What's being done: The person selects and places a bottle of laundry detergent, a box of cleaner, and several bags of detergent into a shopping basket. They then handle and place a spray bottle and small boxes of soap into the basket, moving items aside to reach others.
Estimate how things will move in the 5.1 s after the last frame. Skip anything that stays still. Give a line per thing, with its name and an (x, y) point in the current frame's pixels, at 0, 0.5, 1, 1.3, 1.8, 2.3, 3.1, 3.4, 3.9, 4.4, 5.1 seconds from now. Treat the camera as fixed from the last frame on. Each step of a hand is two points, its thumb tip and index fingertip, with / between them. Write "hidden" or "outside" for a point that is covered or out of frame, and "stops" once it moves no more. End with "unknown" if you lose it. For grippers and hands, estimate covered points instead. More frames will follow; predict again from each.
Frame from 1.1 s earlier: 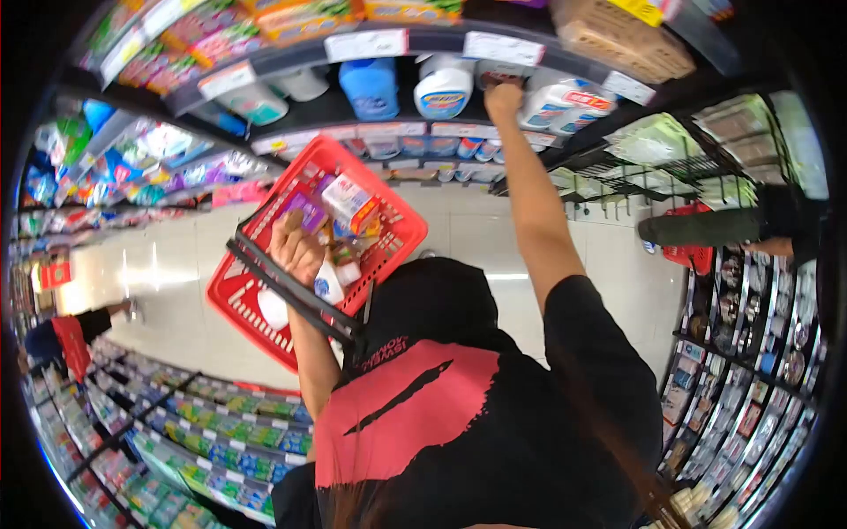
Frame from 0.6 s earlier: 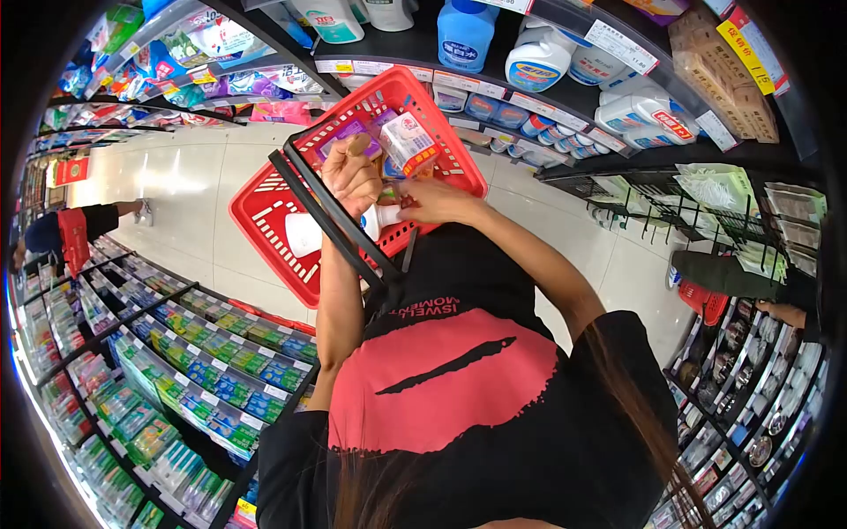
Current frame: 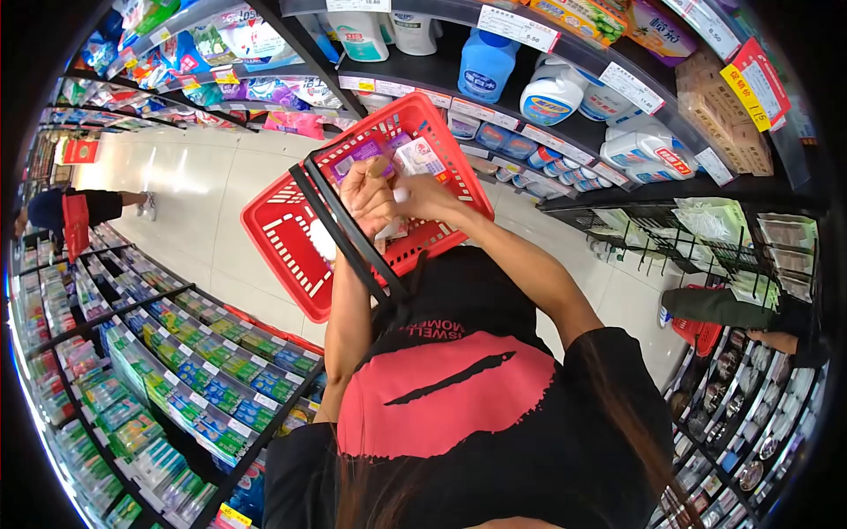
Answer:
red shopping basket: (367, 205) (363, 204) (349, 212) (361, 212) (356, 210) (342, 206) (338, 196) (341, 195) (358, 200) (374, 205) (379, 265)
white detergent bottle with blue logo: (357, 227) (385, 209) (409, 180) (471, 144) (453, 69) (406, 45) stops
white soap pack with red and yellow label: (420, 161) (419, 162) (410, 164) (405, 165) (406, 171) (387, 164) (384, 156) (391, 162) (392, 170) (410, 191) (426, 207)
left hand: (368, 160)/(366, 173) (366, 158)/(364, 171) (353, 163)/(352, 177) (351, 166)/(348, 180) (351, 165)/(352, 176) (340, 166)/(339, 176) (338, 156)/(336, 167) (339, 154)/(338, 166) (341, 162)/(341, 174) (355, 164)/(355, 174) (348, 192)/(418, 169)
right hand: (388, 213)/(401, 201) (380, 215)/(387, 180) (403, 166)/(417, 138) (489, 98)/(493, 92) (448, 71)/(474, 40) (389, 45)/(412, 19) (389, 94)/(401, 71) (389, 188)/(395, 148) (380, 191)/(387, 148) (412, 217)/(404, 180) (426, 229)/(430, 140)

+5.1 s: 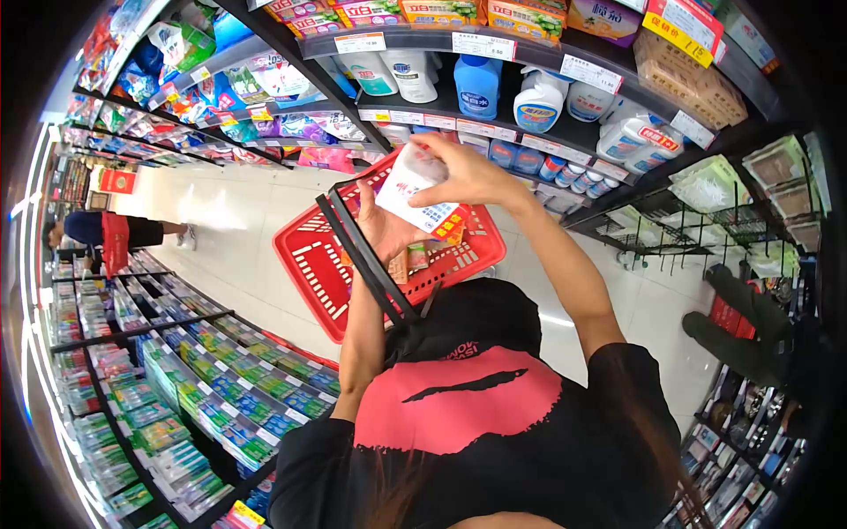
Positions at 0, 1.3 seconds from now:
red shopping basket: (388, 245) (412, 248)
white soap pack with red and yellow label: (421, 193) (757, 85)
left hand: (358, 182)/(417, 168) (401, 187)/(434, 164)

